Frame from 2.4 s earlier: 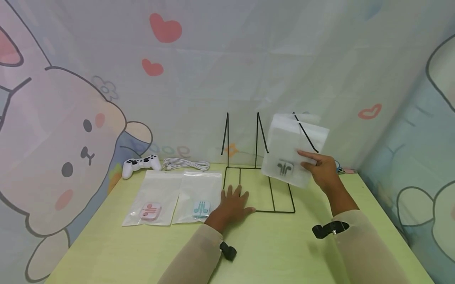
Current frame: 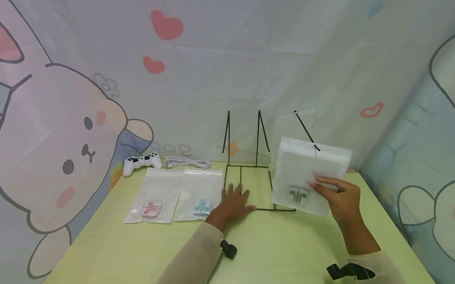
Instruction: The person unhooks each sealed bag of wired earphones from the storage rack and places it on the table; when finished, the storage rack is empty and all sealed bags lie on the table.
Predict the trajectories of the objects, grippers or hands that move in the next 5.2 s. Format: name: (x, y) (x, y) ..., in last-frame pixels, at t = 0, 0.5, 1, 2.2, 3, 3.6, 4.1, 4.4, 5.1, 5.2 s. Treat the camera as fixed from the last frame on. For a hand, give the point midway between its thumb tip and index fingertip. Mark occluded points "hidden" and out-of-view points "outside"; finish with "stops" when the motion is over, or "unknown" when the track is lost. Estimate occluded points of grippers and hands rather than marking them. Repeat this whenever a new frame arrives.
sealed bag of black earphones: (311, 176) (313, 177) (315, 180) (324, 192) (324, 201) (325, 203) (323, 202) (322, 202) (317, 200) (317, 200)
right hand: (306, 179) (308, 183) (310, 187) (322, 184) (319, 192) (321, 192) (320, 191) stops

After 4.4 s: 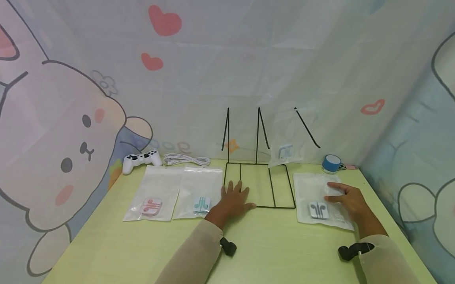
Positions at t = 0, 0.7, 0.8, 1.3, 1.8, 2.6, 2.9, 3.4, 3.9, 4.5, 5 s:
sealed bag of light blue earphones: (292, 137) (292, 137) (292, 137) (292, 137) (292, 137) (292, 137) (292, 137) (289, 138) (291, 140) (299, 142) (305, 145)
right hand: (319, 188) (321, 187) (319, 185) (307, 176) (301, 169) (297, 147) (296, 144) (292, 146) (293, 145) (301, 144) (307, 144)

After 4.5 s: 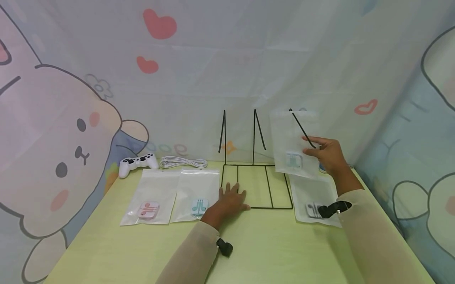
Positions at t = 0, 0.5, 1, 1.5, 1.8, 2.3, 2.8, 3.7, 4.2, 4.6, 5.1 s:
sealed bag of light blue earphones: (295, 144) (300, 146) (305, 150) (309, 154) (313, 158) (317, 163) (320, 168) (327, 177) (328, 180) (329, 185) (335, 185)
right hand: (297, 144) (303, 145) (307, 147) (311, 152) (313, 155) (318, 160) (322, 164) (329, 172) (332, 175) (330, 180) (337, 179)

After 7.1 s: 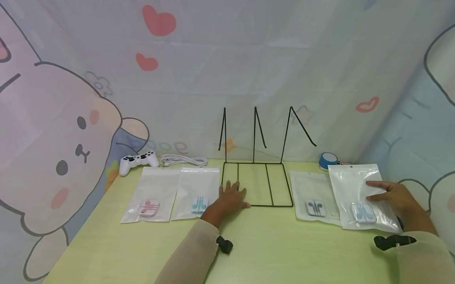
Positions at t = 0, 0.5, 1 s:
sealed bag of light blue earphones: (360, 197) (358, 198) (349, 203)

